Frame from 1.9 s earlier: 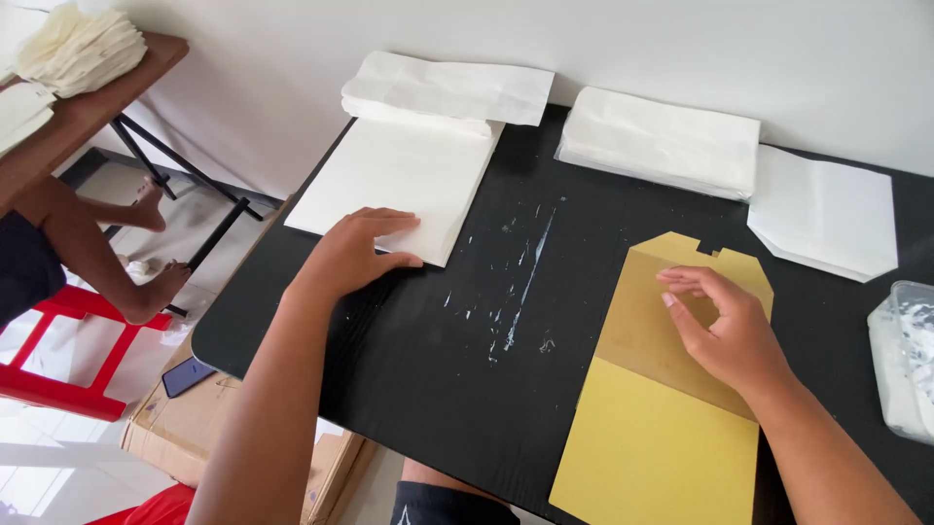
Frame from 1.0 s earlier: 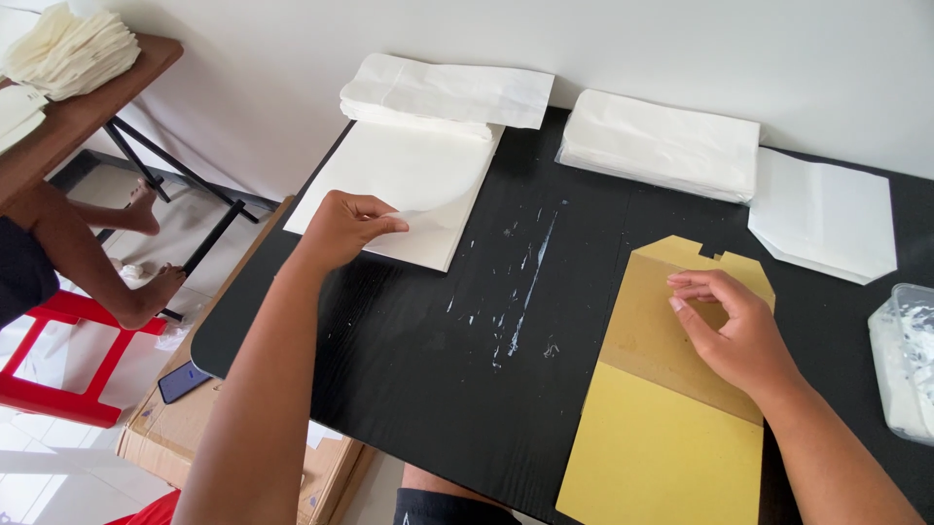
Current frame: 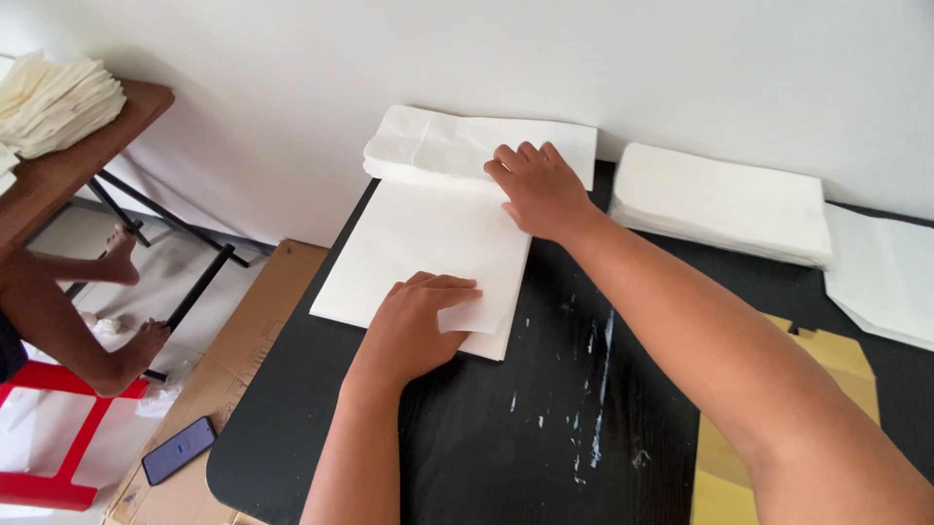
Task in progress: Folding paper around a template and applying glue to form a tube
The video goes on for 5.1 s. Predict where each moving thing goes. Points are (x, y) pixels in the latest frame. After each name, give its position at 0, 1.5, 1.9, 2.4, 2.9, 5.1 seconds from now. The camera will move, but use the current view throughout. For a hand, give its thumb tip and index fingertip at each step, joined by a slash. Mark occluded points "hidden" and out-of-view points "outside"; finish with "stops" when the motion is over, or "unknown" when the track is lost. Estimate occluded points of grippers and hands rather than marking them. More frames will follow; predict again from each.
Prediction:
white paper sheet: (435, 248) (403, 233) (512, 322) outside outside (861, 448)
left hand: (459, 334)/(482, 292) (354, 373)/(297, 302) (484, 332)/(451, 313) (817, 355)/(859, 336) (761, 294)/(749, 300) unknown
right hand: (509, 204)/(501, 176) (546, 192)/(502, 177) (557, 319)/(590, 175) outside/(918, 404) outside (927, 418)/outside

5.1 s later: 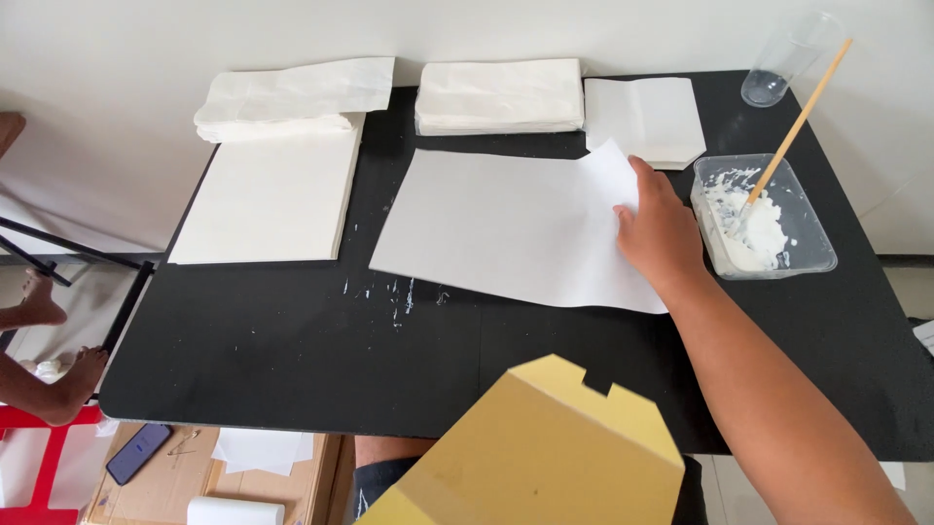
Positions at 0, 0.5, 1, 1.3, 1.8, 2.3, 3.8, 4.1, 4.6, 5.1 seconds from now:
white paper sheet: (518, 226) (512, 260) (532, 175) stops
yellow cardboard template: hidden hidden (523, 318) (546, 323) (537, 315) stops
right hand: (620, 211)/(633, 163) (555, 250)/(560, 207) (599, 233)/(571, 206) (613, 223)/(590, 193) (624, 222)/(595, 191) (602, 218)/(590, 192) stops

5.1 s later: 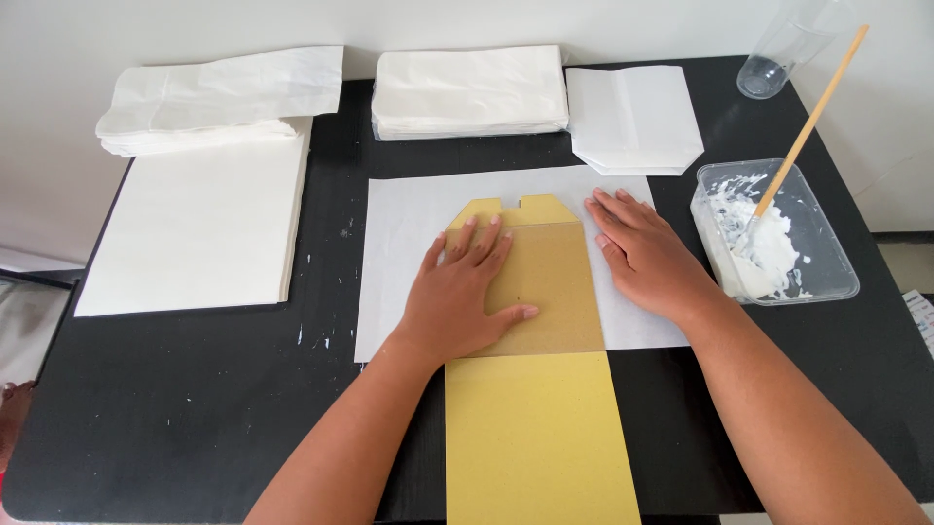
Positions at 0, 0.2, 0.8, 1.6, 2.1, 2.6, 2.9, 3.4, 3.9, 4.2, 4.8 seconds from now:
left hand: (535, 309)/(511, 239) (547, 305)/(518, 239) (605, 425)/(591, 314) (634, 484)/(645, 457) (632, 518)/(647, 460) (633, 521)/(647, 462) (583, 415)/(585, 324) (511, 333)/(498, 234) stops
right hand: (601, 240)/(586, 205) (600, 238)/(586, 204) (604, 238)/(587, 203) (607, 238)/(591, 201) (610, 236)/(595, 202) (609, 237)/(596, 201) (608, 236)/(595, 201) (604, 234)/(592, 203) (603, 235)/(591, 204) (605, 240)/(613, 197) (614, 231)/(638, 173)

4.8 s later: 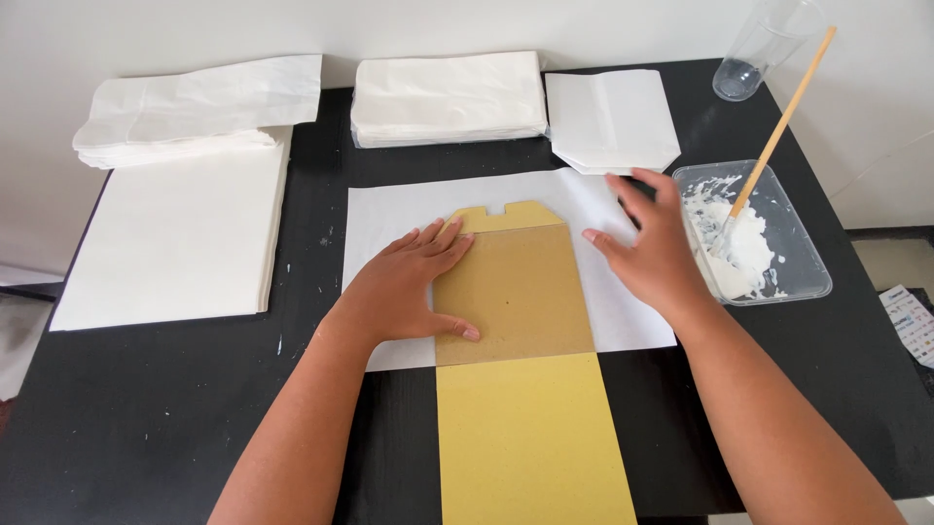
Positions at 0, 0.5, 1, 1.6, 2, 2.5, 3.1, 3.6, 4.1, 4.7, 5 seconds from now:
white paper sheet: (492, 193) (485, 193) (479, 193) (478, 196) (479, 194) (512, 257) stops
left hand: (486, 337)/(472, 238) (485, 337)/(471, 237) (486, 337)/(471, 239) (486, 337)/(470, 238) (486, 337)/(471, 240) (545, 372)/(519, 355) (533, 369)/(507, 288) (521, 370)/(508, 290) (530, 368)/(504, 288) (542, 355)/(496, 300) (592, 352)/(599, 297)
right hand: (590, 235)/(613, 178) (580, 246)/(618, 180) (540, 272)/(541, 214) (511, 284)/(504, 245) (508, 283)/(500, 247) (525, 275)/(506, 245) (521, 279)/(505, 243) (559, 336)/(548, 285) (545, 400)/(564, 339) (546, 401)/(551, 347) (550, 397)/(558, 376)

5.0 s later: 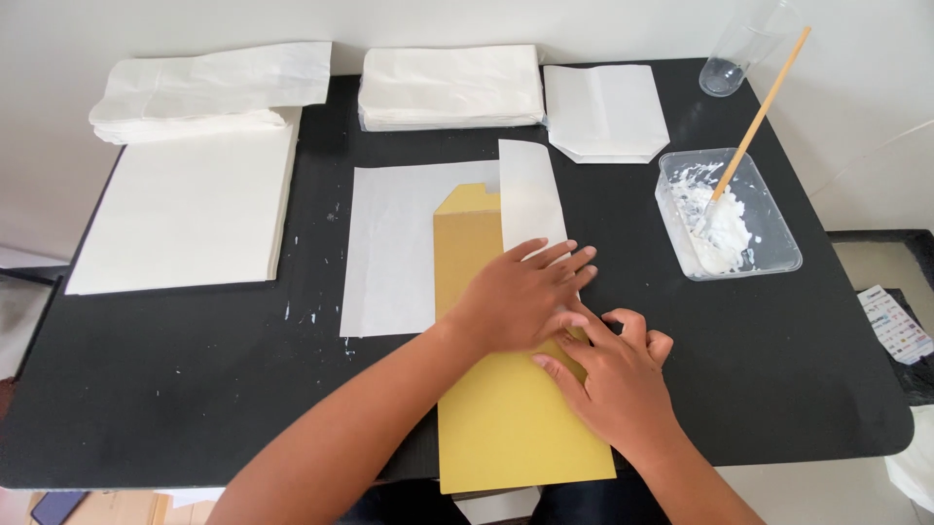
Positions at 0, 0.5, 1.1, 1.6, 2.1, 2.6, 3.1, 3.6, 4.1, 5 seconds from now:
white paper sheet: (514, 233) (517, 259) (514, 214) (517, 245) (517, 246) (514, 248) (514, 248) (514, 248) (514, 248) (424, 248)
left hand: (583, 318)/(590, 269) (572, 221)/(555, 174) (575, 295)/(586, 237) (569, 246)/(564, 186) (555, 246)/(560, 184) (511, 287)/(520, 235) (514, 291)/(519, 236) (511, 291)/(512, 234) (380, 190)/(348, 157) (378, 211)/(373, 209)
right hand: (543, 360)/(551, 343) (542, 361)/(541, 318) (544, 357)/(541, 323) (544, 360)/(542, 319) (546, 360)/(541, 319) (544, 362)/(541, 321) (542, 253)/(535, 214) (501, 203)/(497, 179) (494, 204)/(494, 179) (501, 203)/(496, 179)

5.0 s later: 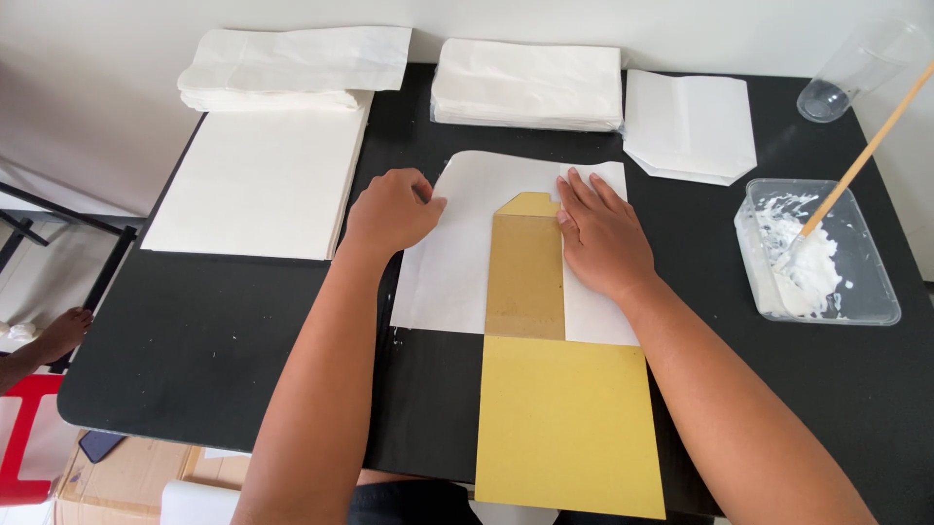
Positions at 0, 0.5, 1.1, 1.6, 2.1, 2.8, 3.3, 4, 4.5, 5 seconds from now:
white paper sheet: (479, 248) (479, 245) (512, 253) (519, 248) (523, 249) (483, 244) (484, 244) (511, 245) (542, 247) (564, 247)
left hand: (437, 205)/(432, 202) (435, 225)/(427, 201) (509, 217)/(494, 160) (484, 222)/(475, 178) (513, 193)/(454, 169) (444, 234)/(414, 192) (435, 240)/(431, 215) (505, 228)/(486, 197) (557, 229)/(515, 175) (555, 237)/(539, 198)
right hand: (565, 212)/(560, 186) (567, 214)/(560, 186) (569, 219)/(569, 187) (566, 218)/(572, 215) (571, 232)/(571, 219) (568, 239)/(571, 221) (568, 240)/(571, 222) (574, 237)/(571, 220) (593, 224)/(575, 216) (590, 227)/(581, 210)

